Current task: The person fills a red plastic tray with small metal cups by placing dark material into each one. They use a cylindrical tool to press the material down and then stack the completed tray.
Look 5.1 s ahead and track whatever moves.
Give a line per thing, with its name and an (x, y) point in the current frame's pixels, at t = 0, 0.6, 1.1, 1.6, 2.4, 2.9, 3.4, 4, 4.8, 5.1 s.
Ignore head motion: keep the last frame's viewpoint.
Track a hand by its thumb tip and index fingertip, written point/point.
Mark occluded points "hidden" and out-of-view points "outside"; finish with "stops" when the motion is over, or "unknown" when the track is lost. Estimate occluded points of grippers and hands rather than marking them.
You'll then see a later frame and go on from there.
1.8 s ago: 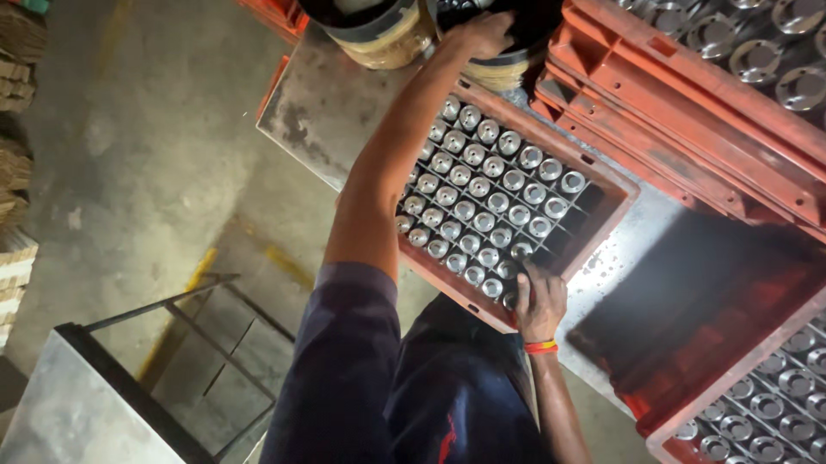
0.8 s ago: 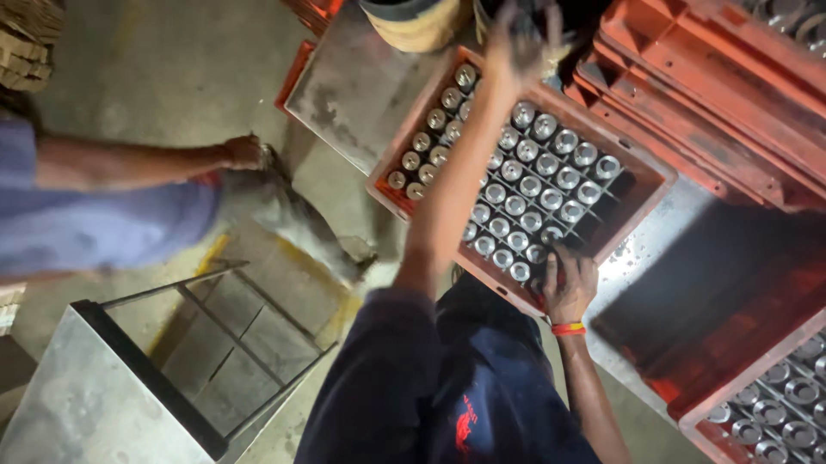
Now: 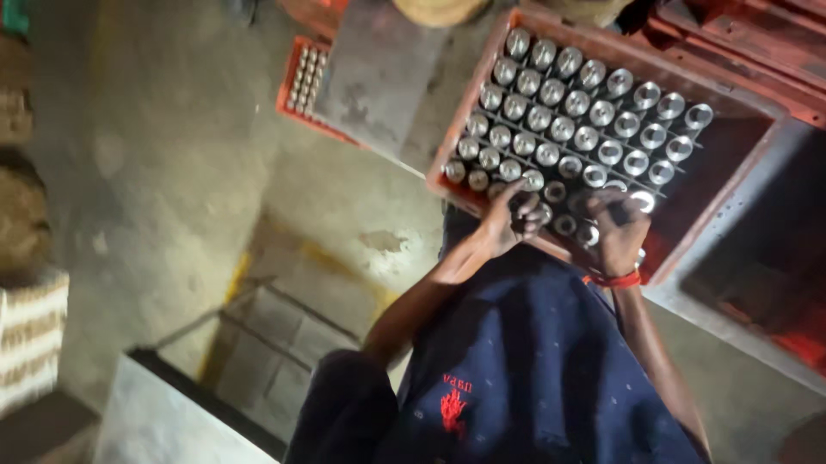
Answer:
handful of small dark discs: (527, 213) (501, 170) (509, 162) (521, 181) (533, 185) (501, 183) (520, 188) (511, 184) (498, 184) (510, 175)
left hand: (527, 181)/(526, 213) (508, 142)/(517, 150) (515, 133)/(529, 138) (523, 153)/(530, 163) (536, 160)/(544, 157) (504, 153)/(517, 156) (525, 161)/(536, 157) (514, 154)/(527, 155) (504, 159)/(514, 163) (521, 151)/(534, 149)
right hand: (596, 200)/(596, 195) (572, 146)/(572, 127) (567, 140)/(574, 127) (601, 141)/(607, 132) (575, 144)/(579, 135) (636, 79)/(633, 68) (579, 130)/(584, 124) (597, 102)/(604, 87) (590, 108)/(585, 95) (568, 126)/(579, 103)

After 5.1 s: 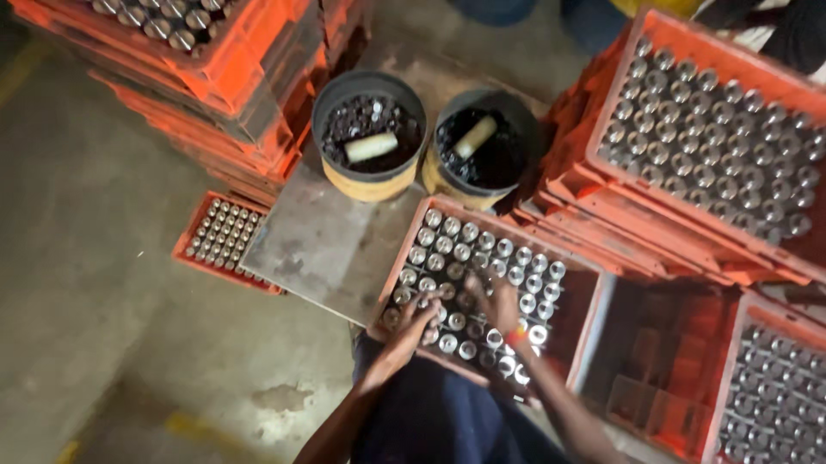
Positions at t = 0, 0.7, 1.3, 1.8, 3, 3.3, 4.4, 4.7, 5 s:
left hand: (435, 304)/(444, 301) (432, 289)/(437, 293) (437, 301)/(440, 302) (414, 299)/(420, 303) (495, 169)/(492, 163) (492, 172)/(494, 159) (497, 182)/(494, 156) (497, 183)/(499, 160) (495, 182)/(496, 167)
right hand: (468, 284)/(473, 266) (470, 283)/(463, 274) (453, 306)/(451, 302) (469, 310)/(462, 304) (518, 347)/(524, 333) (519, 342)/(525, 326) stops

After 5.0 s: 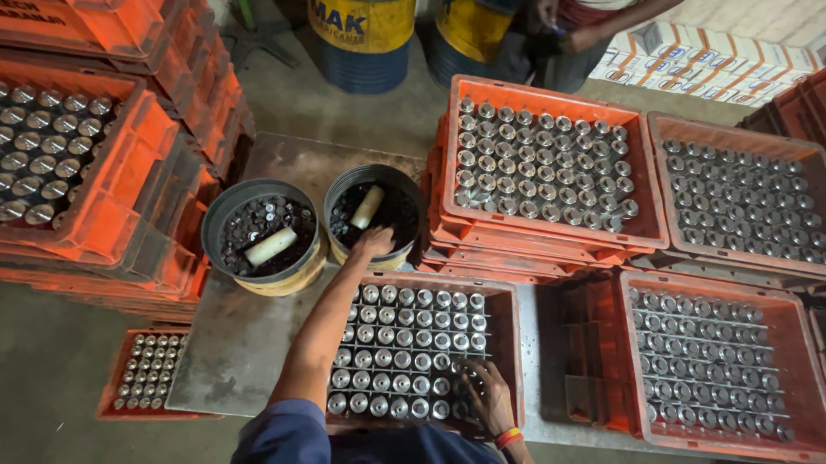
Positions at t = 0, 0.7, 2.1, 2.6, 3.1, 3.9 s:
handful of small dark discs: hidden hidden (366, 399) (383, 391) (367, 402) (391, 407)
left hand: (402, 238)/(401, 224) (397, 215)/(392, 208) (354, 381)/(366, 378) (383, 377)/(390, 372) (359, 378)/(365, 382) (384, 387)/(391, 380)
right hand: (465, 377)/(465, 361) (464, 380)/(465, 364) (395, 293)/(389, 290) (393, 370)/(391, 358) (403, 318)/(395, 318) (402, 382)/(398, 377)

